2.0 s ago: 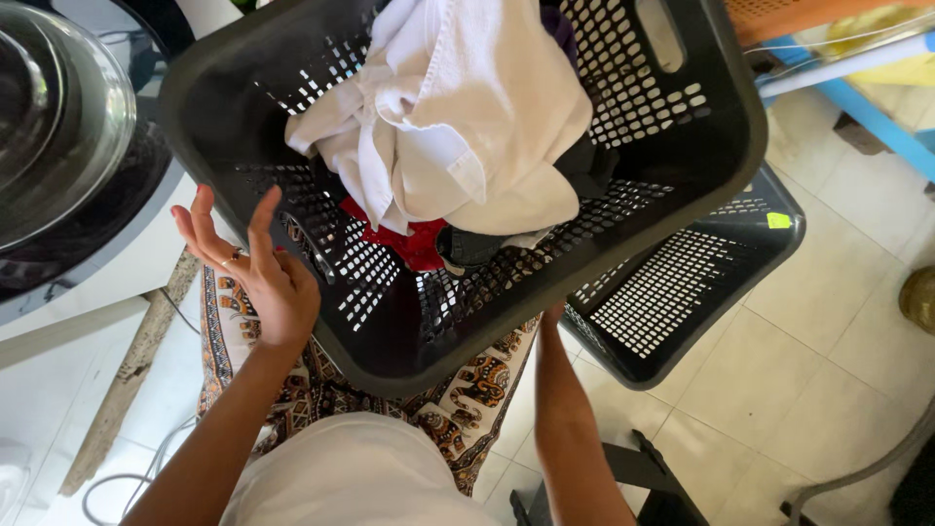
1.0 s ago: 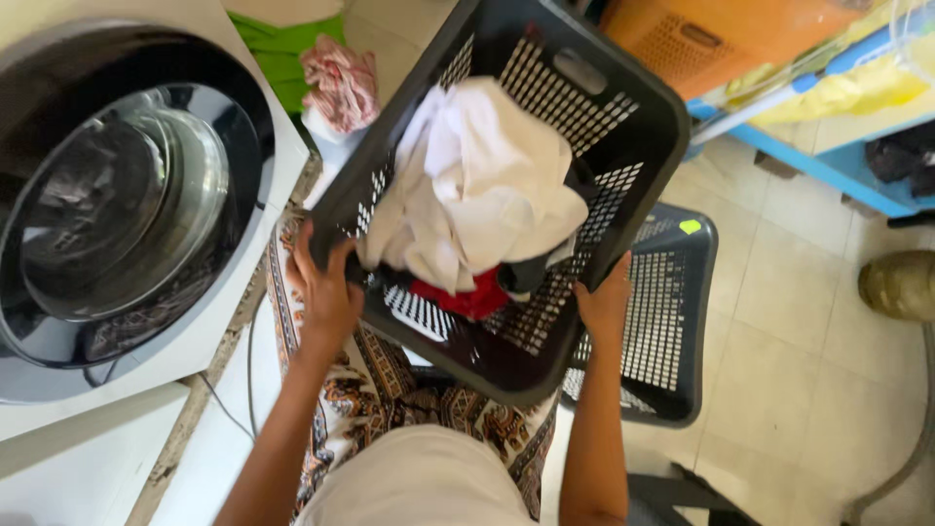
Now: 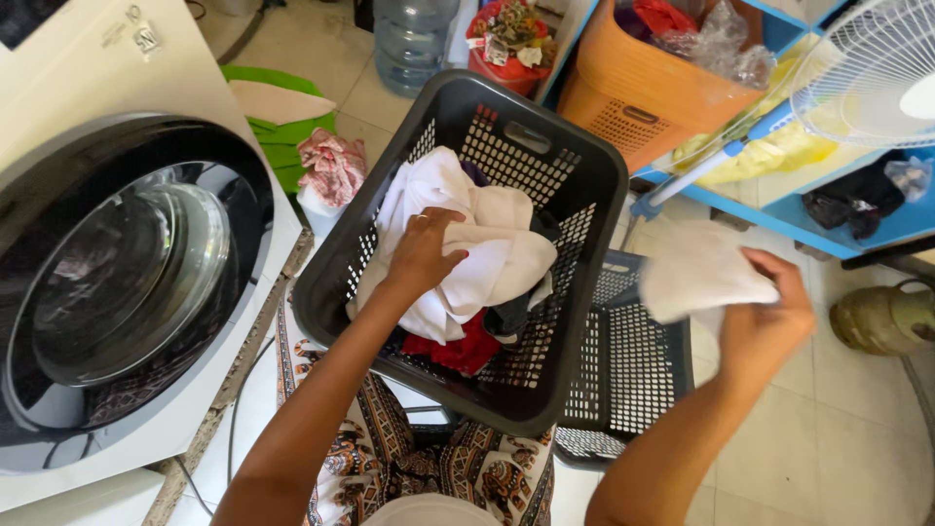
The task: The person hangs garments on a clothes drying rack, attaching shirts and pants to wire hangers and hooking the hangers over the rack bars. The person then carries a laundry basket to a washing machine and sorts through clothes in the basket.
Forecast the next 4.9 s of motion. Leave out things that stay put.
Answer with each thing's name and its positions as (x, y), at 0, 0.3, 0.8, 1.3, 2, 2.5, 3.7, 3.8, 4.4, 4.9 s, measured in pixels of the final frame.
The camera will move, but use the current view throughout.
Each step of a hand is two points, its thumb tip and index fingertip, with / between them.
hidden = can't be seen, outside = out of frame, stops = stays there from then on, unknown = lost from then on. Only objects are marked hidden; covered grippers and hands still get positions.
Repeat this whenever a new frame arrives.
white sock: (701, 272) (685, 337) hidden hidden hidden hidden hidden hidden hidden hidden
white sock: (489, 263) (491, 263) (577, 300) (663, 290) hidden hidden hidden hidden hidden hidden
white sock with red label: hidden hidden (442, 207) (448, 202) (558, 232) (639, 284) hidden hidden hidden hidden
white sock with red label: hidden hidden hidden hidden (439, 204) (439, 204) (652, 312) (703, 325) hidden hidden
white sock: hidden hidden (500, 217) (500, 217) (500, 217) (500, 217) (500, 217) (500, 217) (497, 206) (537, 283)
left hand: (465, 255)/(460, 214) (453, 241)/(461, 230) (504, 312)/(500, 291) (482, 252)/(455, 217) (509, 282)/(504, 235) (493, 265)/(497, 246) (445, 283)/(447, 261) (468, 287)/(470, 264) (509, 274)/(517, 261) (522, 313)/(513, 288)
right hand: (727, 270)/(735, 253) (584, 298)/(618, 243) (641, 260)/(629, 254) (666, 281)/(712, 251) (582, 233)/(581, 216) (660, 300)/(679, 293) (741, 315)/(758, 320) (774, 328)/(805, 333) (518, 312)/(550, 271) (557, 281)/(580, 264)

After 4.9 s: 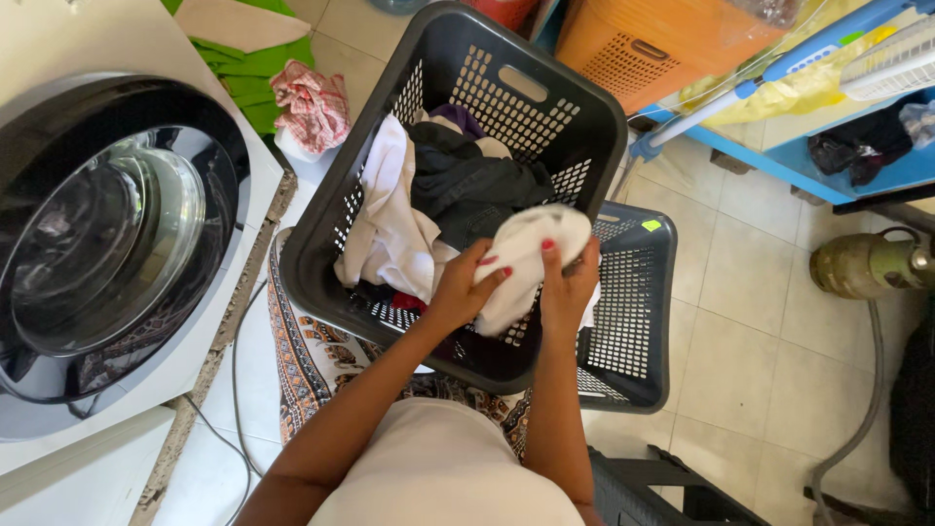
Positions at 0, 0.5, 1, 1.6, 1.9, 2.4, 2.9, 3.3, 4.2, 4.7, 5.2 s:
white sock: (526, 260) (592, 281) (646, 281) hidden hidden hidden hidden hidden hidden hidden hidden
white sock: (386, 183) (386, 183) (389, 199) (457, 210) (619, 297) (614, 298) hidden hidden hidden hidden hidden
white sock: hidden hidden hidden (381, 259) (381, 259) (394, 256) (455, 294) (569, 295) (602, 290) hidden hidden
white sock: hidden hidden hidden hidden hidden hidden (387, 256) (387, 256) (403, 242) (443, 308) (514, 311)
left hand: (511, 272)/(503, 246) (447, 255)/(423, 222) (438, 238)/(422, 220) (508, 282)/(499, 214) (504, 318)/(510, 301) (414, 301)/(408, 281) (480, 253)/(475, 219) (514, 299)/(514, 281) (453, 279)/(450, 257) (474, 245)/(451, 230) (504, 279)/(499, 257)
right hand: (547, 244)/(571, 227) (677, 296)/(687, 290) (657, 273)/(717, 258) (515, 267)/(522, 235) (706, 298)/(718, 297) (580, 295)/(593, 267) (478, 285)/(490, 246) (614, 283)/(656, 278) (541, 273)/(600, 231) (483, 266)/(500, 238) (548, 311)/(595, 265)

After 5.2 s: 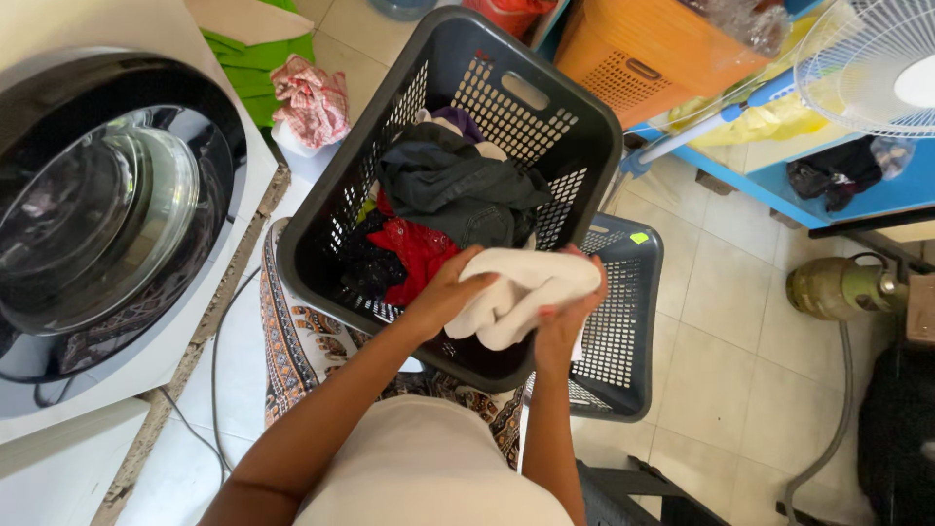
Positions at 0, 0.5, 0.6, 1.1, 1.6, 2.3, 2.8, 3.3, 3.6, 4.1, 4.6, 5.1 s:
white sock: (523, 289) (670, 271) (627, 263) hidden hidden hidden hidden hidden hidden hidden hidden hidden
dark grey jeans: (463, 187) (463, 187) (463, 187) (457, 184) (448, 226) (482, 274) (471, 262) (421, 224) (431, 231) (434, 250) (464, 269) (444, 258)
left hand: (497, 279)/(493, 257) (451, 275)/(445, 254) (450, 276)/(443, 254) (436, 280)/(426, 250) (467, 225)/(430, 183) (485, 267)/(449, 147) (432, 260)/(452, 205) (403, 215)/(403, 165) (385, 198)/(402, 165) (372, 209)/(396, 169) (426, 248)/(415, 214) (399, 237)/(423, 230)
right hand: (541, 310)/(588, 267) (635, 288)/(711, 300) (608, 274)/(666, 263) (484, 231)/(496, 227) (567, 207)/(608, 100) (543, 273)/(538, 230) (573, 221)/(589, 196) (488, 235)/(501, 233) (542, 228)/(564, 217) (511, 245)/(503, 228) (555, 259)/(552, 250) (462, 276)/(474, 264)

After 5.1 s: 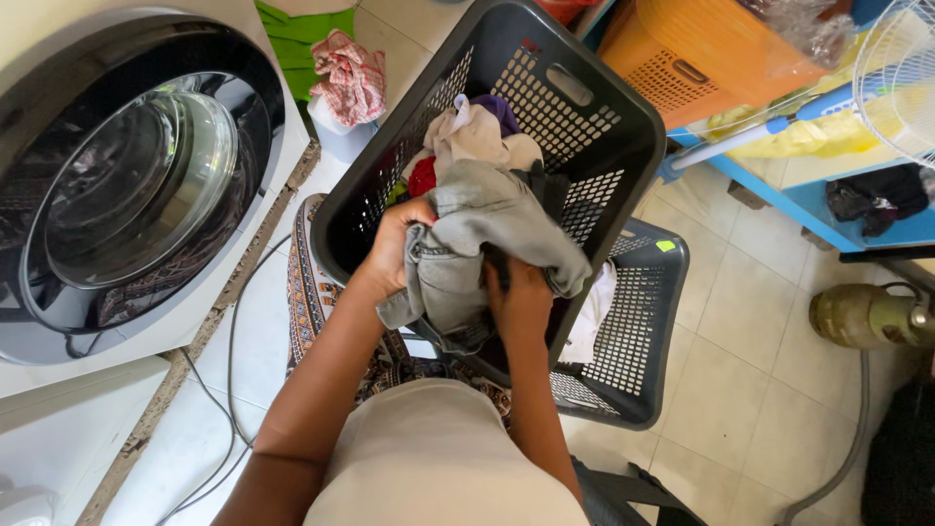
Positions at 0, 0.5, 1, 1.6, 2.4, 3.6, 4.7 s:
dark grey jeans: (482, 248) (490, 235) (540, 234) (490, 232) (474, 188) (474, 187) (471, 196)
left hand: (430, 222)/(454, 218) (420, 207)/(433, 190) (494, 228)/(467, 181) (448, 139)/(474, 162) (485, 292)/(438, 148) (489, 218)/(489, 224) (488, 229)/(481, 205)
right hand: (488, 268)/(502, 256) (548, 247)/(546, 237) (660, 245)/(643, 248) (542, 259)/(549, 254) (548, 169)/(548, 160) (510, 223)/(544, 213) (542, 226)/(535, 217)

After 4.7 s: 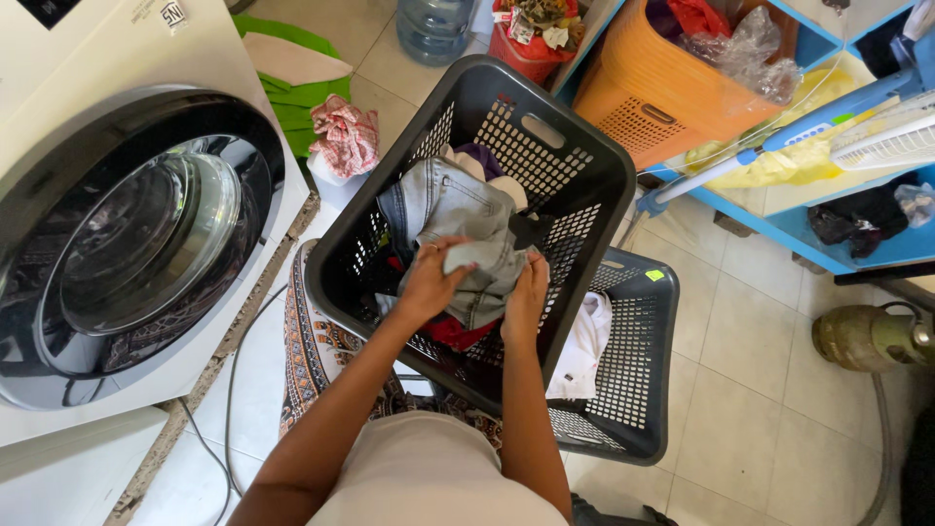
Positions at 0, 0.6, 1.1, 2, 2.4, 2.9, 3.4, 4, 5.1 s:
dark grey jeans: (460, 237) (457, 240) (479, 248) (513, 220) (508, 219) (496, 229) (504, 223) (499, 226) (501, 234)
left hand: (478, 266)/(470, 245) (440, 233)/(457, 230) (520, 321)/(504, 264) (513, 253)/(504, 234) (482, 245)/(488, 245) (445, 229)/(456, 235) (497, 282)/(473, 274) (444, 246)/(457, 249) (462, 237)/(477, 243)
right hand: (529, 261)/(523, 253) (516, 277)/(519, 272) (537, 292)/(529, 284) (559, 251)/(561, 274) (525, 265)/(547, 257) (522, 296)/(508, 271) (540, 266)/(527, 254) (520, 276)/(536, 267) (502, 282)/(506, 273)

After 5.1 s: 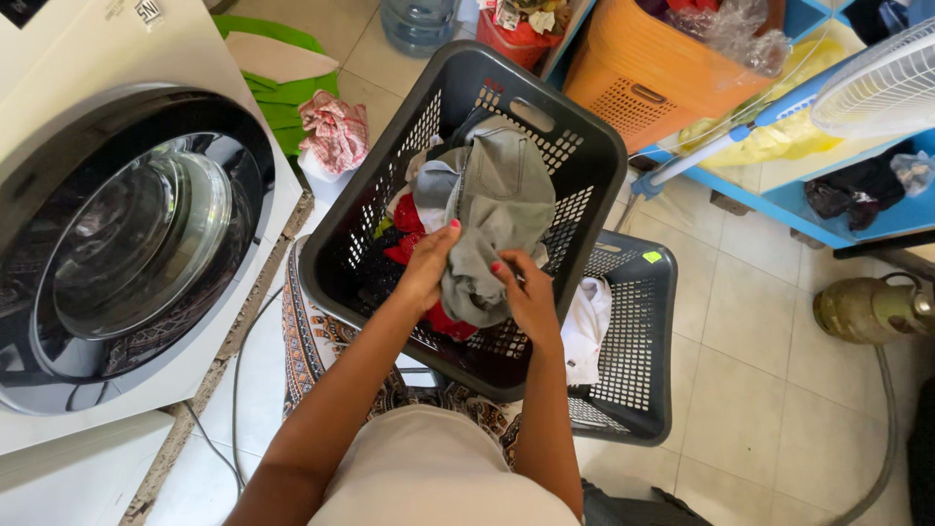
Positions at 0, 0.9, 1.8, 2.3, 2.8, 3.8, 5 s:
dark grey jeans: (494, 219) (487, 205) (489, 206) (483, 210) (459, 199) (489, 213) (490, 208)
left hand: (455, 224)/(471, 230) (434, 236)/(448, 228) (473, 279)/(443, 262) (444, 243)/(441, 254) (308, 204)/(307, 225) (429, 257)/(441, 259) (454, 285)/(445, 279)
right hand: (497, 267)/(501, 258) (523, 240)/(527, 232) (502, 250)/(487, 252) (509, 230)/(504, 215) (548, 193)/(557, 207) (515, 243)/(505, 253) (517, 255)/(488, 247)

